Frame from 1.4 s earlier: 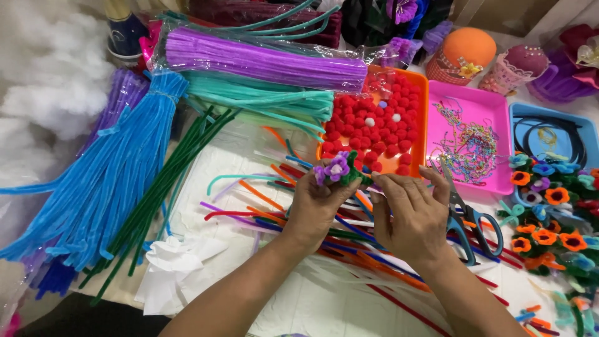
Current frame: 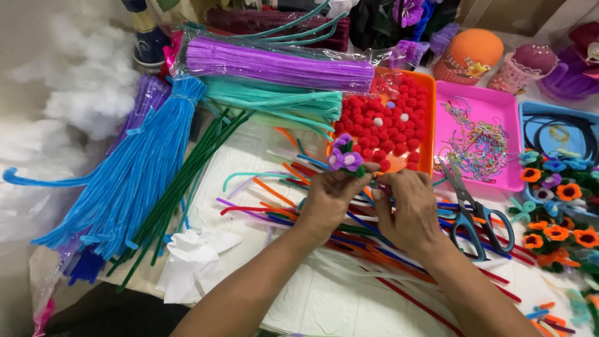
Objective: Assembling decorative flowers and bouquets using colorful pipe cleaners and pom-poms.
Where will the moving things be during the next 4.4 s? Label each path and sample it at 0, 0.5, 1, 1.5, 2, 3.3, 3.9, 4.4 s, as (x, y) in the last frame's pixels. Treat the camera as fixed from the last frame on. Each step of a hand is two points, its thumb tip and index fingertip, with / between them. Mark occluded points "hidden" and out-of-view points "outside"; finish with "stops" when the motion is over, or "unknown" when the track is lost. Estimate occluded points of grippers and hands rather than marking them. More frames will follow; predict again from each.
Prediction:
purple pipe cleaner flower bouquet: (347, 162) (344, 155) (364, 167) (378, 173) (401, 216) (355, 162) (345, 150) (350, 155)
dark green pipe cleaner: (358, 230) (358, 230) (358, 230) (358, 230) hidden (343, 236) (368, 217) (409, 195)
left hand: (379, 175)/(379, 168) (357, 171)/(369, 158) (381, 190)/(382, 176) (377, 186)/(377, 191) (388, 221)/(394, 202) (356, 183)/(355, 179) (346, 173)/(350, 166) (348, 177)/(355, 169)
right hand: (375, 188)/(380, 182) (427, 171)/(422, 172) (382, 195)/(381, 207) (371, 205)/(374, 210) (398, 212)/(386, 207) (356, 231)/(360, 228) (407, 228)/(397, 224) (439, 206)/(430, 196)

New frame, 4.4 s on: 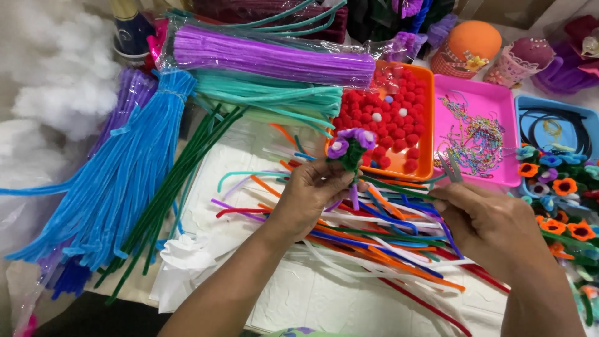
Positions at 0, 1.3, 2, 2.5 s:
purple pipe cleaner flower bouquet: (352, 153) (365, 158) (366, 162) (368, 164)
dark green pipe cleaner: (412, 193) (422, 193) (427, 197) (430, 200)
left hand: (351, 176)/(356, 167) (363, 189)/(364, 172) (360, 189)/(362, 177) (365, 191)/(369, 182)
right hand: (442, 204)/(434, 194) (404, 184)/(387, 182) (405, 187)/(394, 192) (398, 189)/(391, 191)

